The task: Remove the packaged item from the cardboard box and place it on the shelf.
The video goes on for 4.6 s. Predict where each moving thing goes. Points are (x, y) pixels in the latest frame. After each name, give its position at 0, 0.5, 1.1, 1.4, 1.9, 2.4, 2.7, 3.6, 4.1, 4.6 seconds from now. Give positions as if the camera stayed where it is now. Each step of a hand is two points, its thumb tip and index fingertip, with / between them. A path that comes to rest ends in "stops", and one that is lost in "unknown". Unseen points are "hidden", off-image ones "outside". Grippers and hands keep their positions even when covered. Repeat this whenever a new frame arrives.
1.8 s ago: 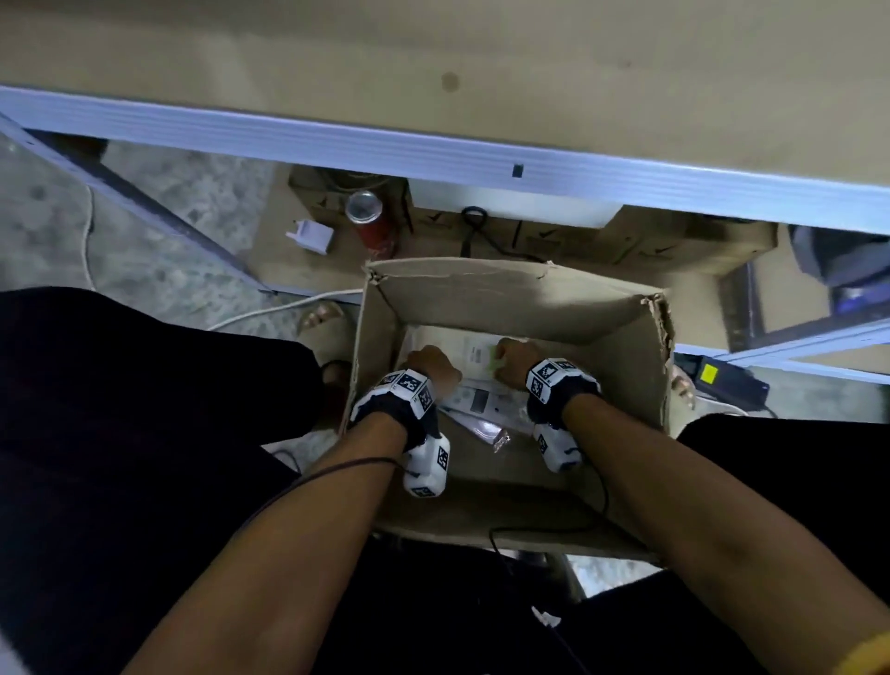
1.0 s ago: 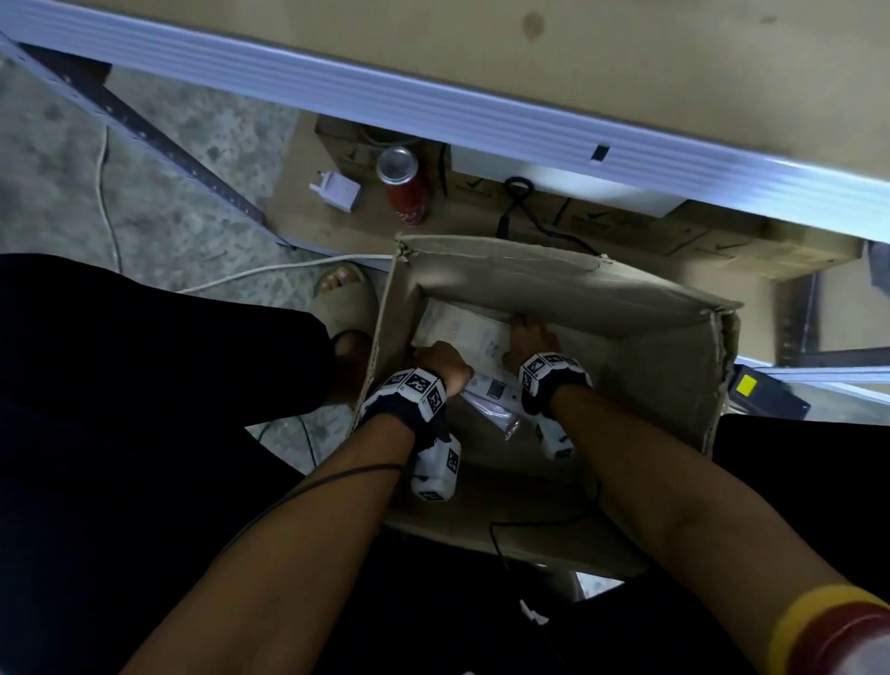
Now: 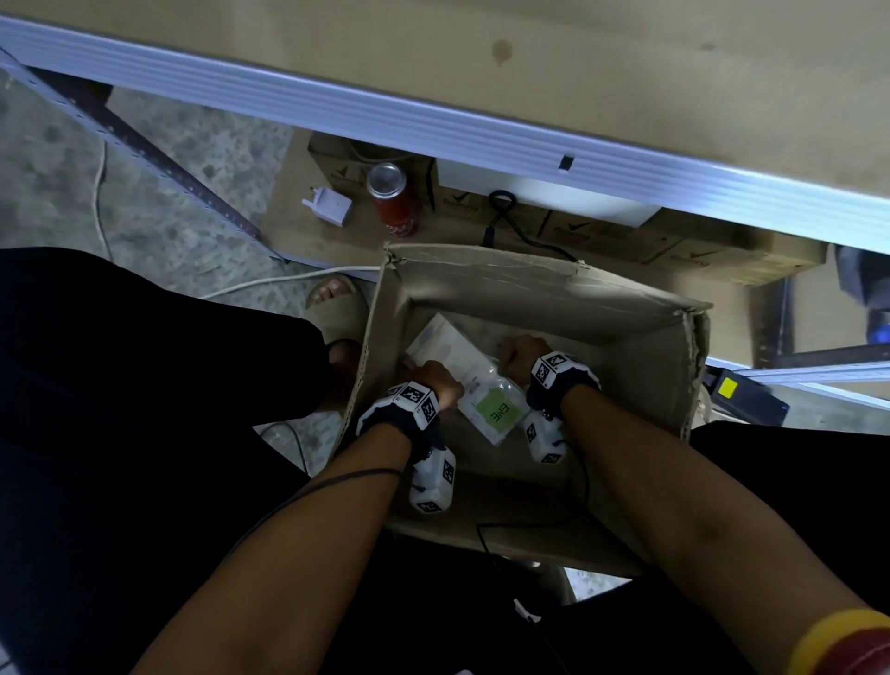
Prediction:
green ENE packet with pink sock: (469, 376) (509, 382) (541, 401) (550, 403) (551, 403) (549, 404) (548, 403) (565, 361) (782, 306) outside
white and teal packet: (485, 405) (485, 405) (495, 385) (502, 393) (492, 397) (486, 414) (482, 423) (505, 464) (595, 466) hidden
left hand: (461, 390)/(454, 399) (469, 375)/(463, 373) (482, 359)/(479, 334) (477, 365)/(479, 364) (465, 357)/(469, 358) (455, 371)/(461, 366) (455, 381)/(459, 371) (483, 390)/(487, 392) (552, 316)/(565, 308) unknown
right hand: (503, 368)/(507, 366) (547, 377)/(552, 373) (572, 402)/(585, 394) (576, 410)/(591, 398) (573, 412)/(589, 400) (571, 416)/(586, 400) (572, 414)/(584, 400) (641, 357)/(635, 331) outside unknown

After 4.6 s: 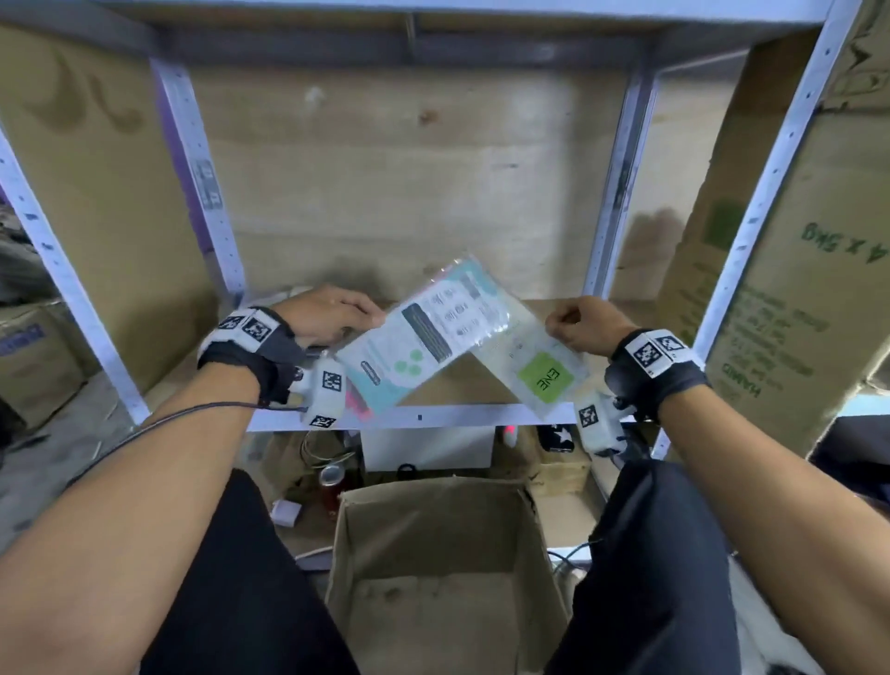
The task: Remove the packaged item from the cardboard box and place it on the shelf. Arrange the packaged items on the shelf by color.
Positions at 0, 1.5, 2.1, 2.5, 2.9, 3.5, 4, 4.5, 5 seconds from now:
green ENE packet with pink sock: (520, 351) (309, 309) (320, 308) (357, 311) (416, 285) (471, 297) (516, 319) (558, 322) (564, 321)
white and teal packet: (421, 334) (259, 317) (268, 314) (278, 289) (265, 300) stops
left hand: (380, 323)/(383, 324) (236, 311)/(232, 324) (245, 299)/(230, 317) (284, 298)/(281, 273) (387, 298)/(384, 300) (462, 298)/(461, 305) (505, 338)/(502, 328) (551, 335)/(550, 332) (560, 334)/(553, 328)
right hand: (550, 328)/(551, 331) (330, 306)/(337, 304) (321, 317)/(347, 311) (366, 308)/(382, 303) (427, 274)/(421, 279) (485, 311)/(493, 313) (533, 329)/(544, 323) (573, 329)/(585, 326) (582, 329)/(591, 326)

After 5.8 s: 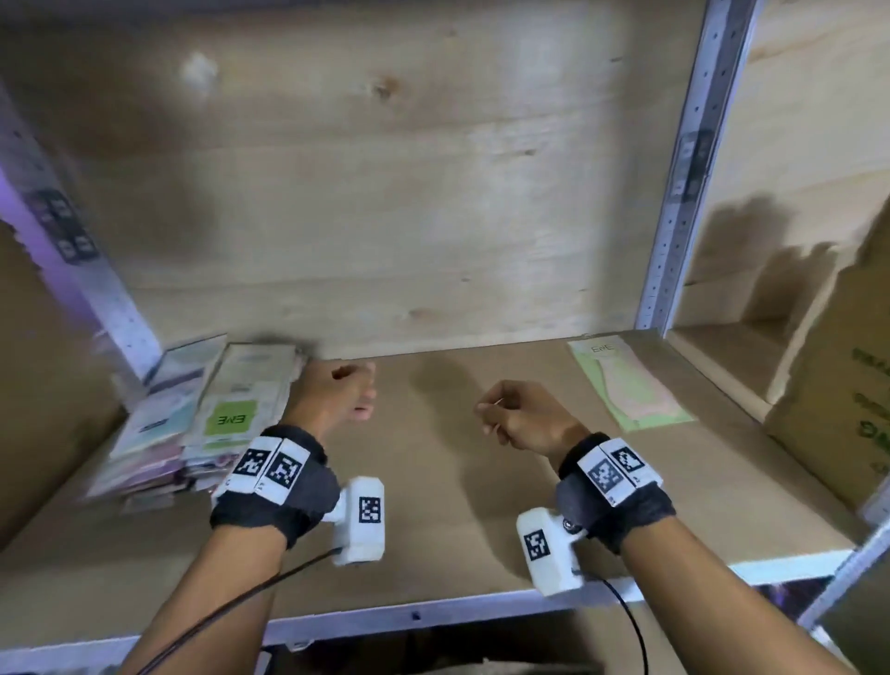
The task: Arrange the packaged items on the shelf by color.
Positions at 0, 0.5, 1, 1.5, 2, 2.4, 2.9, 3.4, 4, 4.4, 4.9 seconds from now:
green ENE packet with grey sock: (245, 397) (245, 397) (277, 397) (416, 371) (483, 388) (504, 378) (604, 364) (629, 377) (635, 378) (631, 378) (628, 378)
left hand: (372, 365)/(373, 377) (204, 390)/(212, 405) (205, 408)/(206, 409) (390, 398)/(388, 393) (474, 386)/(478, 380) (505, 407)/(505, 380) (603, 385)/(585, 373) (630, 399)/(609, 382) (631, 400)/(606, 397) (627, 402)/(600, 390) (516, 367)/(505, 370)
right hand: (479, 409)/(481, 412) (266, 386)/(302, 403) (295, 424)/(310, 419) (455, 339)/(448, 356) (514, 435)/(521, 423) (542, 410)/(548, 394) (643, 397)/(652, 378) (678, 396)/(682, 386) (683, 398)/(685, 390) (673, 398)/(679, 382) (622, 381)/(618, 377)

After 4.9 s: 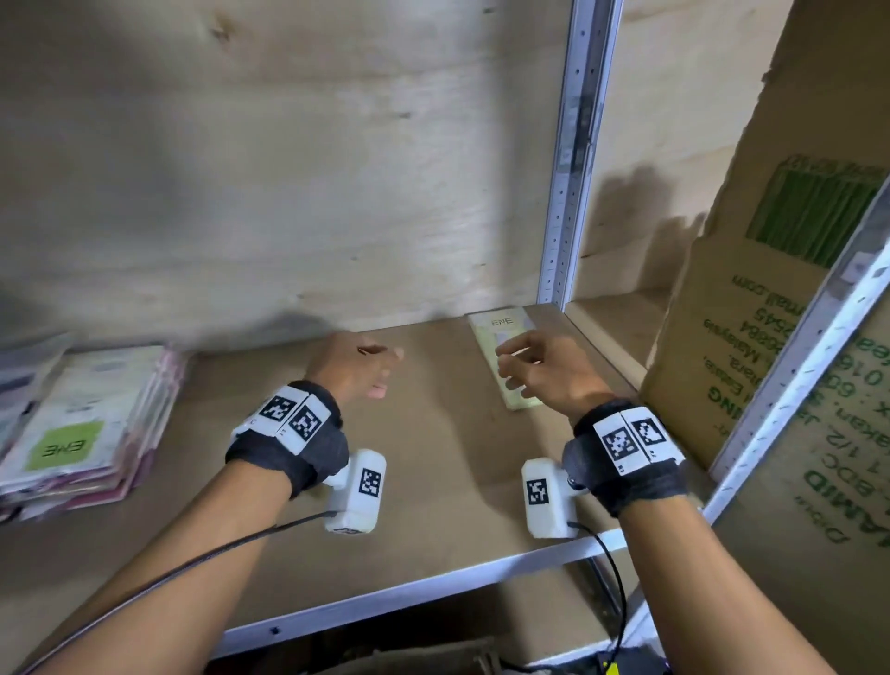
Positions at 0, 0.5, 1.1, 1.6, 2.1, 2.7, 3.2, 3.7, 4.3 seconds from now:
green ENE packet with grey sock: (86, 415) (86, 415) (130, 414) (243, 405) (325, 369) (364, 395) (359, 435) (419, 367) (509, 333)
left hand: (401, 352)/(390, 356) (86, 367)/(91, 387) outside/(10, 403) (164, 438)/(181, 391) (277, 382)/(259, 398) (299, 366)/(315, 384) (270, 368)/(284, 377) (410, 383)/(416, 378) (509, 362)/(499, 352)
right hand: (501, 361)/(499, 357) (214, 407)/(221, 407) (112, 459)/(138, 449) (223, 413)/(243, 396) (392, 313)/(355, 365) (374, 393)/(392, 411) (387, 438)/(378, 429) (446, 377)/(453, 367) (539, 367)/(549, 351)

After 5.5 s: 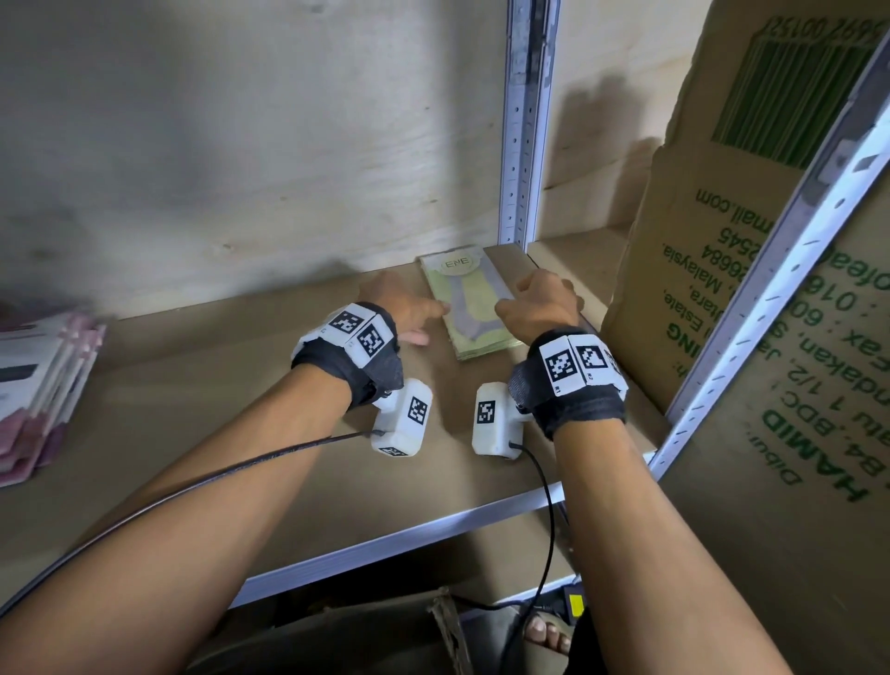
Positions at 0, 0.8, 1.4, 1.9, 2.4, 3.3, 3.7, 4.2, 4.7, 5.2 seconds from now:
pink and black ENE stocking packet: (17, 383) (17, 383) (14, 384) (143, 375) (213, 346) (283, 392) (273, 390) (281, 357) (284, 343) (294, 335)
left hand: (452, 301)/(425, 307) outside outside (16, 334)/(28, 345) (173, 346)/(189, 342) (149, 337)/(161, 343) (105, 316)/(139, 357) (86, 327)/(158, 354) (270, 401)/(282, 385) (271, 395)/(284, 377)
right hand: (509, 306)/(521, 293) (140, 390)/(130, 392) outside/(63, 411) (113, 392)/(133, 357) (217, 422)/(224, 376) (316, 382)/(302, 370) (313, 375)/(304, 370) (331, 354)/(323, 347) (309, 364)/(322, 348) (327, 373)/(332, 349)

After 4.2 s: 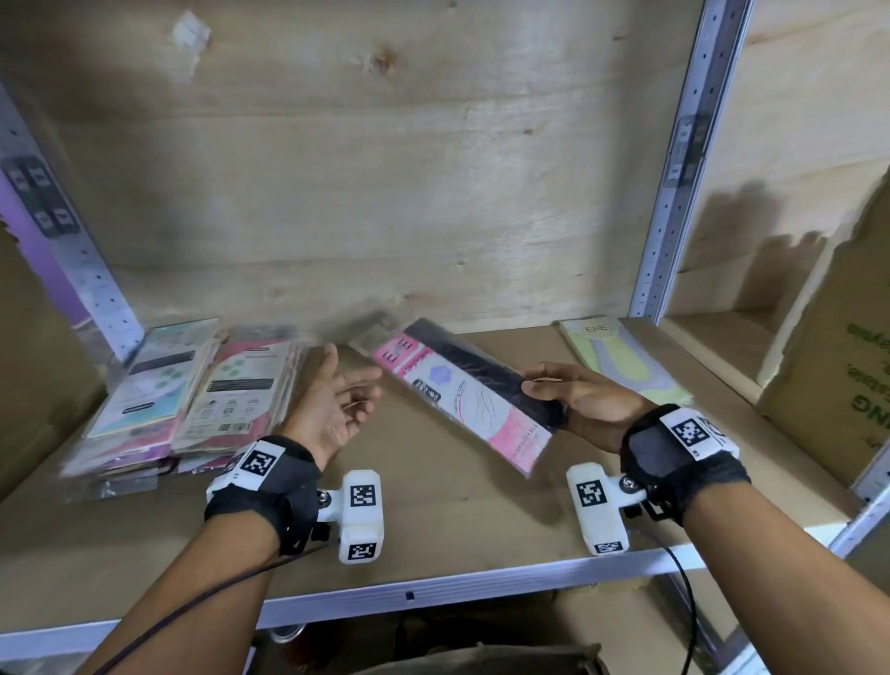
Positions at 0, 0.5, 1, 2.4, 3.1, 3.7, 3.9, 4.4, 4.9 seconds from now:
pink and black ENE stocking packet: (462, 390) (469, 377) (477, 372) (528, 376) stops
pink and white stocking packet: (239, 394) (239, 394) (239, 394) (239, 394) (239, 394) (239, 394) (233, 388) (263, 407) (343, 372)
left hand: (337, 345)/(377, 374) (475, 422)/(474, 412) (466, 418)/(474, 406) (521, 412)/(508, 402) (505, 396)/(486, 383) (227, 373)/(226, 364) (185, 386)/(187, 380) (216, 396)/(221, 392) (321, 339)/(322, 357)
right hand: (522, 389)/(514, 383) (501, 396)/(506, 384) (514, 406)/(515, 387) (559, 396)/(566, 394) (562, 378)/(569, 371) (310, 408)/(318, 414) (219, 414)/(271, 416) (288, 425)/(303, 418) (370, 416)/(365, 386)

